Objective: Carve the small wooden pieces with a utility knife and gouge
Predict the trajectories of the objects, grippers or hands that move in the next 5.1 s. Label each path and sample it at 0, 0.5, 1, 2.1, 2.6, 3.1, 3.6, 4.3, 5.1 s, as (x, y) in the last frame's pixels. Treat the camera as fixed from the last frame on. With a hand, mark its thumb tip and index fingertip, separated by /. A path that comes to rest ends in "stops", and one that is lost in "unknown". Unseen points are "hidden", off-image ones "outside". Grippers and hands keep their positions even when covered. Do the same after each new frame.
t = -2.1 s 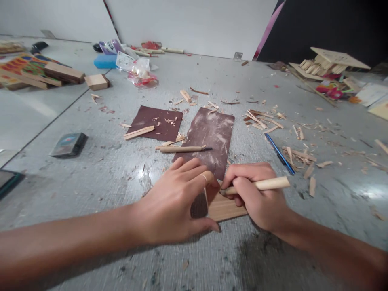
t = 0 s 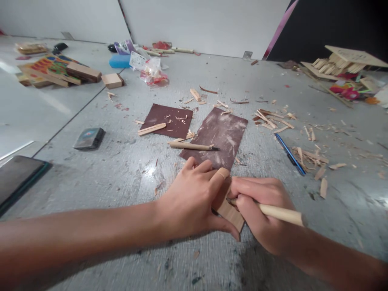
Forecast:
small flat wooden block: (230, 210) (230, 209) (230, 209) (230, 206) (231, 201) (230, 194) (230, 194) (232, 194) (236, 207)
carving tool with pale wooden handle: (267, 210) (267, 209) (269, 209) (268, 202) (262, 196) (261, 186) (263, 188) (267, 191) (311, 177)
left hand: (251, 240)/(228, 185) (251, 240)/(228, 184) (250, 239)/(227, 187) (243, 233)/(231, 184) (225, 217)/(223, 194) (231, 211)/(218, 186) (227, 213)/(217, 187) (226, 211)/(219, 185) (220, 206)/(244, 188)
right hand: (238, 194)/(243, 213) (240, 193)/(244, 216) (242, 193)/(248, 215) (240, 194)/(249, 212) (238, 183)/(242, 201) (239, 178)/(246, 195) (241, 180)/(249, 196) (241, 182)/(247, 200) (287, 153)/(262, 173)

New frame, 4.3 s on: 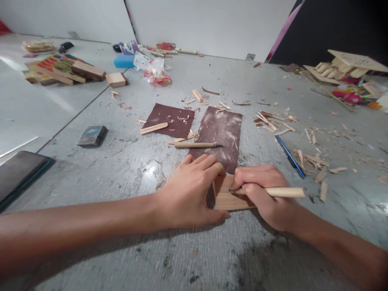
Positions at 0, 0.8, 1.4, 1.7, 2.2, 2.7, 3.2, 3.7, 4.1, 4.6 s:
small flat wooden block: (232, 195) (235, 207) (232, 210) (230, 208) (231, 209) (231, 209) stops
carving tool with pale wooden handle: (266, 192) (310, 178) (286, 192) (269, 187) (268, 188) (267, 187) (266, 186) (269, 189) (271, 190) (268, 194)
left hand: (225, 212)/(219, 185) (219, 206)/(244, 188) (214, 209)/(236, 195) (214, 209)/(229, 190) (214, 208)/(232, 188) (215, 207)/(231, 191) (215, 207)/(229, 194) (214, 206)/(232, 194) (215, 205)/(234, 192) (214, 208)/(235, 192)
right hand: (241, 182)/(246, 200) (287, 155)/(261, 173) (255, 183)/(243, 200) (243, 180)/(241, 200) (244, 180)/(242, 199) (244, 180)/(242, 199) (243, 181)/(246, 200) (245, 183)/(248, 202) stops

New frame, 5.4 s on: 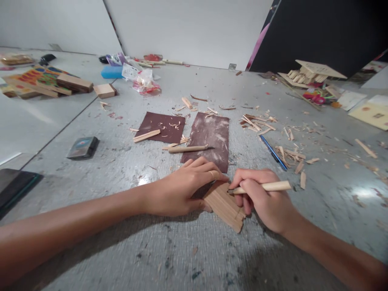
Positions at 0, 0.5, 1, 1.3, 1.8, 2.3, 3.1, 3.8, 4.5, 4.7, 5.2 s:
small flat wooden block: (225, 205) (227, 205) (226, 204) (228, 205) (235, 205) (238, 205) (239, 208) (244, 210) stops
carving tool with pale wooden handle: (259, 188) (259, 187) (263, 192) (265, 191) (265, 190) (269, 193) (270, 195) (272, 195) (274, 197) (276, 199) (276, 202)
left hand: (210, 206)/(231, 185) (214, 207)/(232, 185) (214, 207)/(231, 185) (215, 208)/(230, 184) (232, 224)/(231, 186) (233, 223)/(225, 195) (238, 234)/(222, 200) (232, 230)/(264, 190) (232, 227)/(262, 197) (234, 232)/(258, 198) (245, 236)/(253, 197)
right hand: (239, 184)/(236, 196) (240, 182)/(239, 198) (243, 186)/(238, 198) (245, 187)/(240, 198) (244, 182)/(244, 197) (248, 186)/(249, 203) (250, 188)/(251, 205) (251, 190)/(255, 205) (253, 191)/(258, 207) (254, 191)/(258, 208) (254, 191)/(260, 210)

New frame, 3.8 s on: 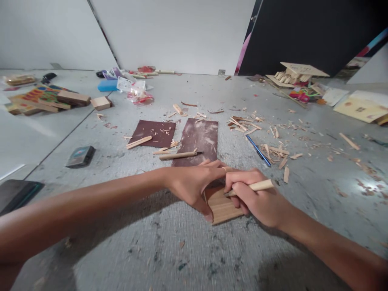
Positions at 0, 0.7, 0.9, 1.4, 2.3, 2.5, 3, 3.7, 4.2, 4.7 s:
small flat wooden block: (225, 205) (225, 205) (225, 206) (223, 206) (224, 207) (226, 209) (226, 208) (226, 209) (227, 213) (229, 215)
carving tool with pale wooden handle: (249, 188) (251, 190) (253, 192) (252, 195) (252, 190) (251, 190) (252, 192) (251, 195) (251, 196) (253, 198)
left hand: (213, 223)/(243, 185) (215, 221)/(242, 192) (216, 224)/(239, 193) (226, 228)/(235, 192) (231, 232)/(232, 185) (232, 234)/(232, 190) (224, 234)/(224, 195) (229, 236)/(221, 193) (220, 226)/(224, 195) (220, 219)/(226, 193)
right hand: (232, 185)/(234, 199) (234, 186)/(237, 201) (235, 187)/(237, 201) (234, 186)/(239, 203) (234, 184)/(240, 202) (233, 186)/(240, 202) (233, 186)/(237, 204) (233, 188)/(238, 207) stops

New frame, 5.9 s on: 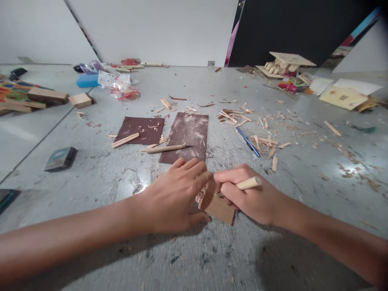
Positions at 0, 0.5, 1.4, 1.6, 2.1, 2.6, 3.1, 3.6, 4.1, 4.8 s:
carving tool with pale wooden handle: (241, 187) (242, 191) (248, 195) (249, 196) (250, 196) (248, 194) (250, 196) (253, 196) (251, 193) (252, 196)
left hand: (212, 218)/(208, 188) (217, 222)/(206, 198) (219, 224)/(206, 198) (220, 224)/(204, 201) (224, 225)/(206, 201) (214, 233)/(230, 192) (219, 236)/(222, 191) (222, 234)/(222, 189) (219, 233)/(226, 194) (214, 231)/(223, 191)
right hand: (222, 186)/(231, 200) (225, 186)/(229, 203) (229, 186)/(233, 204) (230, 186)/(235, 204) (232, 187)/(238, 206) (230, 188)/(234, 205) (231, 189)/(236, 208) (233, 188)/(239, 207) (232, 187)/(238, 203) (232, 188)/(236, 207)

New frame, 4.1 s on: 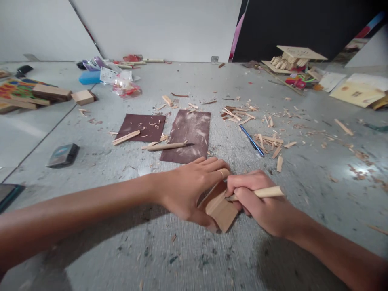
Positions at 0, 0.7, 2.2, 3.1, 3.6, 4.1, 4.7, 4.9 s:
small flat wooden block: (221, 207) (220, 207) (215, 186) (213, 200) (215, 201) (217, 203) (212, 206) (213, 207)
carving tool with pale wooden handle: (254, 194) (255, 197) (278, 179) (261, 185) (263, 187) (259, 178) (238, 175) (233, 169)
left hand: (219, 235)/(227, 194) (214, 232)/(224, 191) (213, 204)/(214, 170) (216, 231)/(212, 178) (207, 223)/(213, 186) (216, 233)/(214, 190) (199, 223)/(216, 192) (216, 229)/(209, 192)
right hand: (234, 188)/(239, 204) (233, 189)/(237, 208) (254, 163)/(241, 161) (242, 174)/(227, 184) (239, 177)/(228, 194) (233, 164)/(224, 186) (219, 180)/(218, 196) (216, 166)/(212, 187)

